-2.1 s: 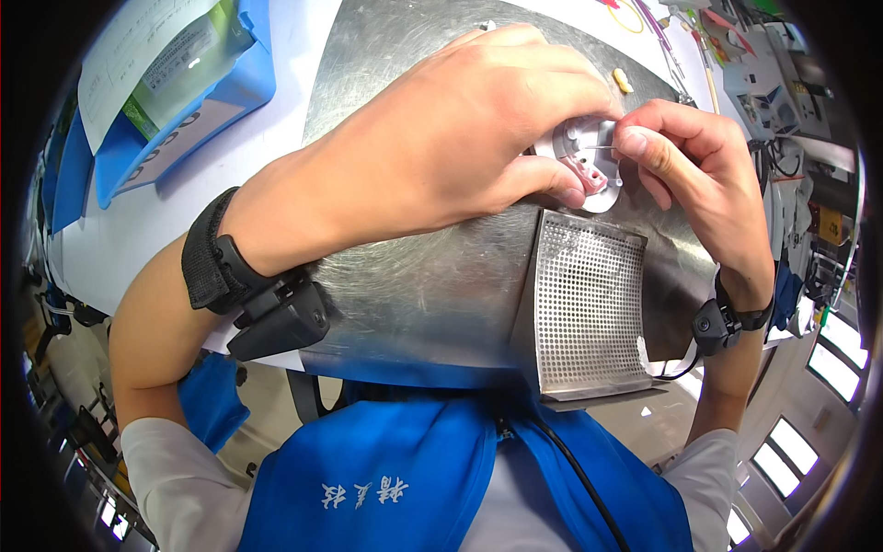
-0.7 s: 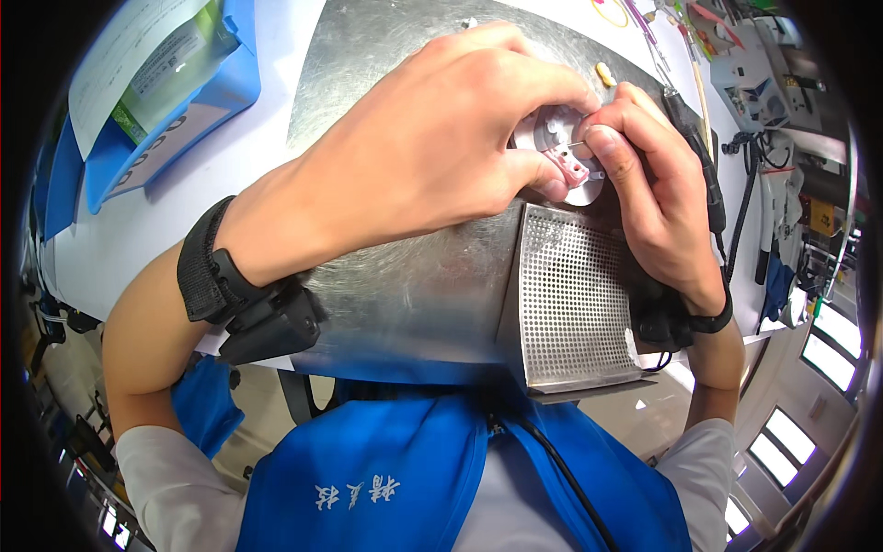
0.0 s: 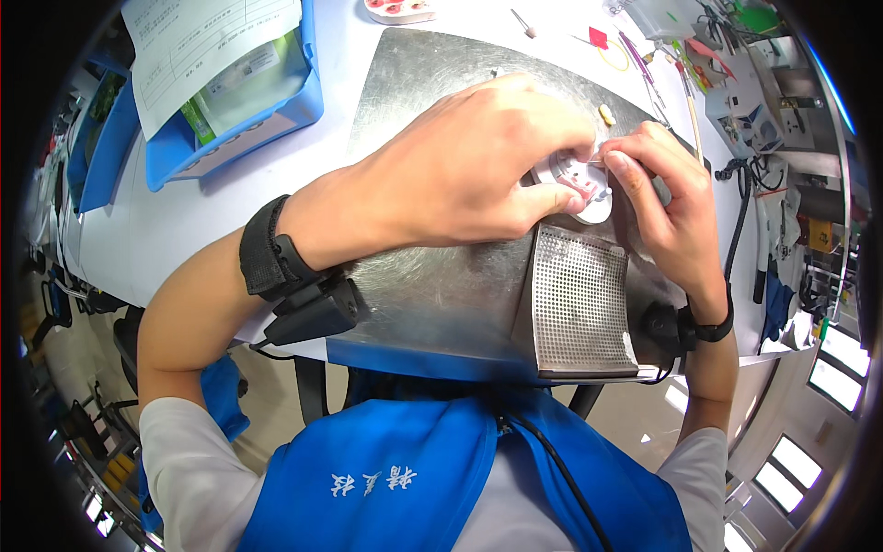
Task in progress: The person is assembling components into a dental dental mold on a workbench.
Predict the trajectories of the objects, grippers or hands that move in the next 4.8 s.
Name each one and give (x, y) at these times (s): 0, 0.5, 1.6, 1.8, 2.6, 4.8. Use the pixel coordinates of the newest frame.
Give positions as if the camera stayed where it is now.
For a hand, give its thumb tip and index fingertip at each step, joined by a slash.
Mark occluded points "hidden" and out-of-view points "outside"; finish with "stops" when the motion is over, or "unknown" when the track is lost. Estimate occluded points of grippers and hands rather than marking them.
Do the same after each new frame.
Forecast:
white dental model on round base: (577, 184) (601, 171) (594, 235) (598, 231) (600, 231) (535, 171)
small blue-handled screwdriver: (597, 161) (668, 142) (683, 229) (683, 243) (675, 194) (608, 169)
pink artificial gum piece: (579, 189) hidden (599, 201) (604, 195) (614, 202) (564, 187)
left hand: (570, 199)/(584, 148) (595, 159)/(584, 149) (573, 243)/(581, 206) (575, 230)/(583, 201) (573, 231)/(585, 203) (538, 183)/(565, 166)
right hand: (614, 162)/(610, 156) (618, 188)/(626, 112) (608, 265)/(636, 218) (606, 262)/(636, 217) (628, 209)/(640, 187) (612, 171)/(605, 153)

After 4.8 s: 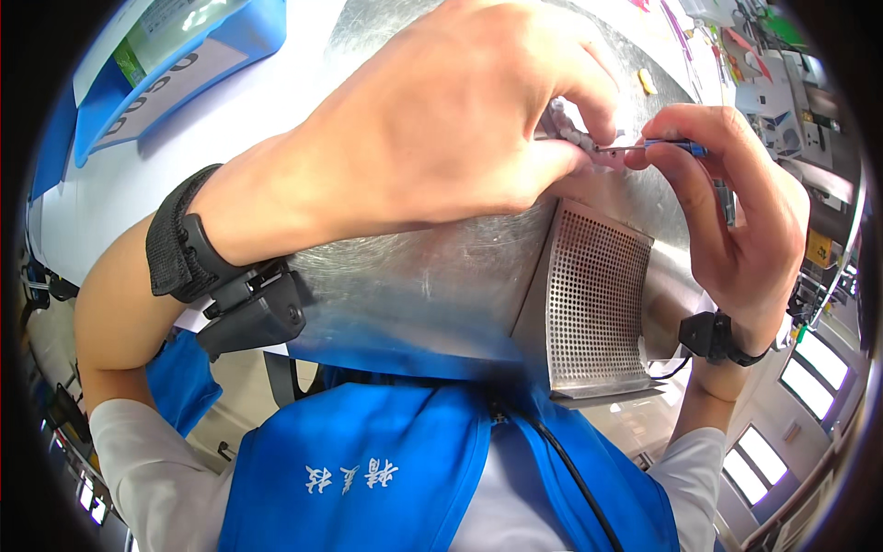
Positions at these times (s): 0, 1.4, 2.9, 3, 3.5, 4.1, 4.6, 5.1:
white dental model on round base: (573, 131) (611, 133) (610, 127) (608, 128) (610, 127) (615, 128) (610, 128) (600, 122)
small blue-handled screwdriver: (660, 145) hidden (644, 135) (650, 138) (642, 134) (648, 132) (657, 136) (662, 136)
pink artificial gum piece: (610, 159) (622, 139) (627, 142) (627, 142) (628, 142) (628, 139) hidden hidden
left hand: (575, 147)/(616, 132) (609, 136)/(601, 103) (591, 133)/(611, 102) (591, 134)/(613, 102) (593, 137)/(613, 101) (597, 137)/(614, 101) (598, 132)/(611, 97) (585, 159)/(624, 76)
right hand: (663, 149)/(659, 125) (651, 146)/(664, 135) (640, 148)/(669, 129) (649, 151)/(674, 134) (636, 147)/(662, 133) (645, 151)/(667, 137) (644, 150)/(661, 127) (630, 155)/(632, 119)

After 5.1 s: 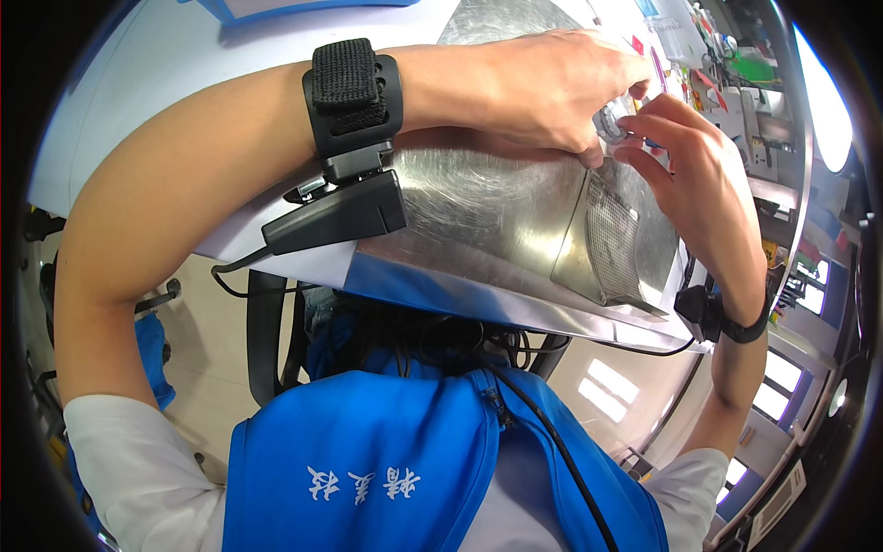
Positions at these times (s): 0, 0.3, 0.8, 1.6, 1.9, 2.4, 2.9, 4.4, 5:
white dental model on round base: (611, 124) (613, 129) (618, 131) (620, 134) (617, 136) (610, 130) (601, 133) (591, 128) (588, 133)
small blue-handled screwdriver: (652, 137) (653, 138) (655, 139) (660, 140) (701, 131) hidden hidden hidden hidden
pink artificial gum piece: hidden hidden hidden hidden (632, 144) (622, 144) (613, 150) hidden hidden
left hand: (599, 148)/(630, 96) (599, 141)/(612, 113) (600, 141)/(611, 118) (600, 140)/(607, 119) (592, 135)/(606, 113) (600, 152)/(608, 105) (594, 147)/(617, 108) (580, 149)/(609, 116) (577, 152)/(605, 121)
right hand: (629, 148)/(632, 125) (629, 146)/(629, 131) (636, 141)/(634, 131) (635, 141)/(639, 136) (666, 117)/(657, 103) (640, 146)/(638, 114) (626, 153)/(620, 126) (596, 166)/(611, 137) (606, 160)/(609, 133)

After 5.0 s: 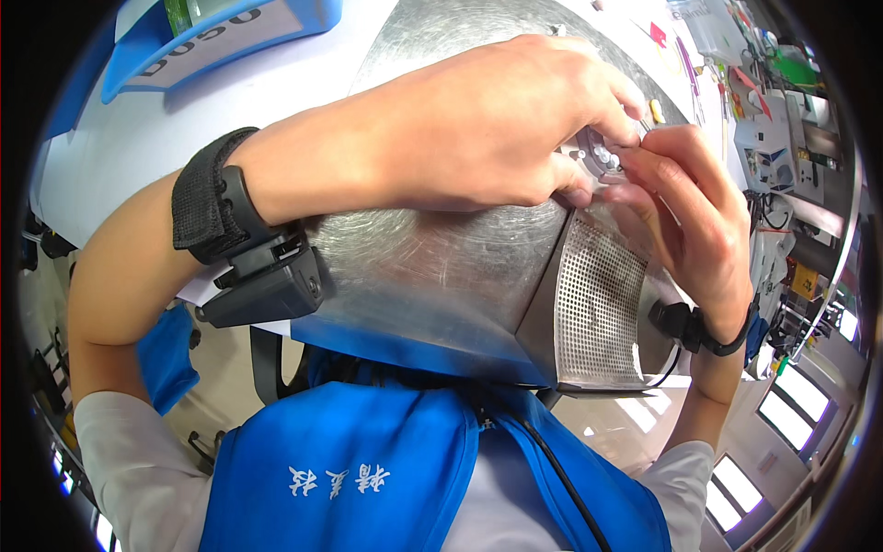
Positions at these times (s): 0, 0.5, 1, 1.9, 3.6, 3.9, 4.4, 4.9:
white dental model on round base: (596, 156) (598, 157) (601, 143) (599, 166) (590, 142) (601, 164) (635, 153) (627, 146)
left hand: (581, 180)/(620, 139) (609, 183)/(639, 140) (597, 164)/(635, 105) (597, 124)/(623, 102) (571, 110)/(572, 66) (610, 184)/(639, 132) (597, 164)/(653, 109) (596, 165)/(641, 110)
right hand: (621, 189)/(625, 154) (637, 186)/(642, 159) (659, 152)/(656, 124) (651, 147)/(632, 123) (631, 197)/(635, 172) (637, 185)/(637, 164) (675, 148)/(654, 123) (653, 155)/(650, 142)

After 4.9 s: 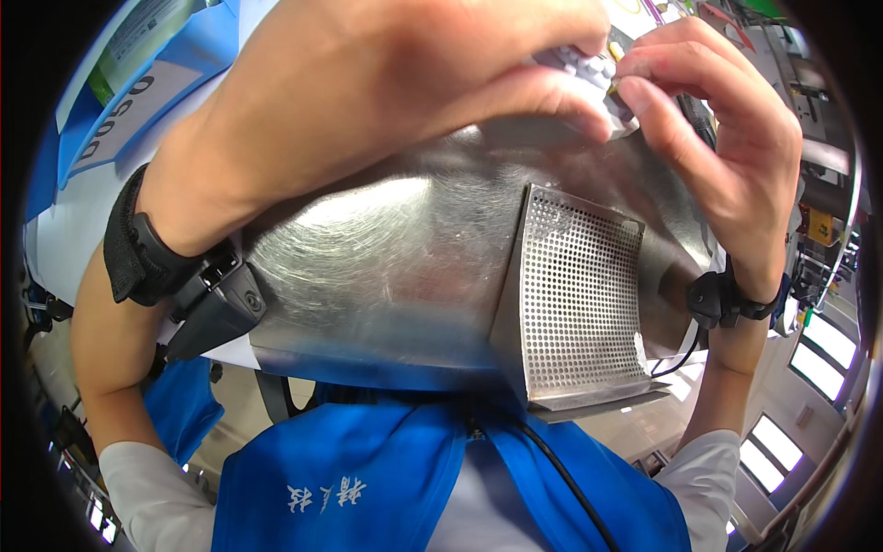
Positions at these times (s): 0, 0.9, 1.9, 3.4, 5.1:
white dental model on round base: (590, 83) (556, 109) (602, 134) (561, 194) (548, 174)
small blue-handled screwdriver: hidden hidden (685, 136) (606, 210) (592, 209)
left hand: (559, 116)/(594, 34) (535, 133)/(569, 72) (569, 135)/(616, 113) (569, 219)/(570, 194) (541, 177)/(578, 148)
right hand: (631, 94)/(625, 79) (640, 107)/(628, 73) (693, 152)/(696, 112) (599, 239)/(606, 198) (588, 234)/(596, 203)

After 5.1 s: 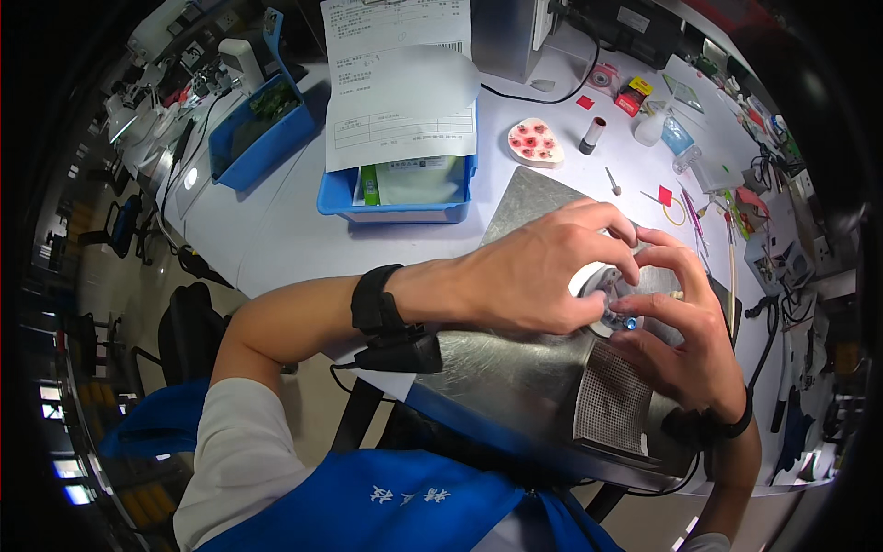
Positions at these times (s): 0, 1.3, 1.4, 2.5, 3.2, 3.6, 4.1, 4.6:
small blue-handled screwdriver: (629, 323) hidden hidden (656, 269) (654, 271) (656, 271) hidden hidden
left hand: (600, 298)/(623, 283) (622, 325)/(620, 259) (614, 327)/(626, 257) (577, 312)/(618, 278) (585, 335)/(620, 276) (584, 335)/(620, 274) (582, 328)/(619, 275) (586, 327)/(617, 275)
right hand: (627, 341)/(631, 317) (671, 276)/(658, 266) (658, 290)/(645, 275) (669, 263)/(664, 242) (672, 268)/(671, 244) (672, 269)/(670, 243) (686, 259)/(675, 244) (626, 294)/(627, 277)

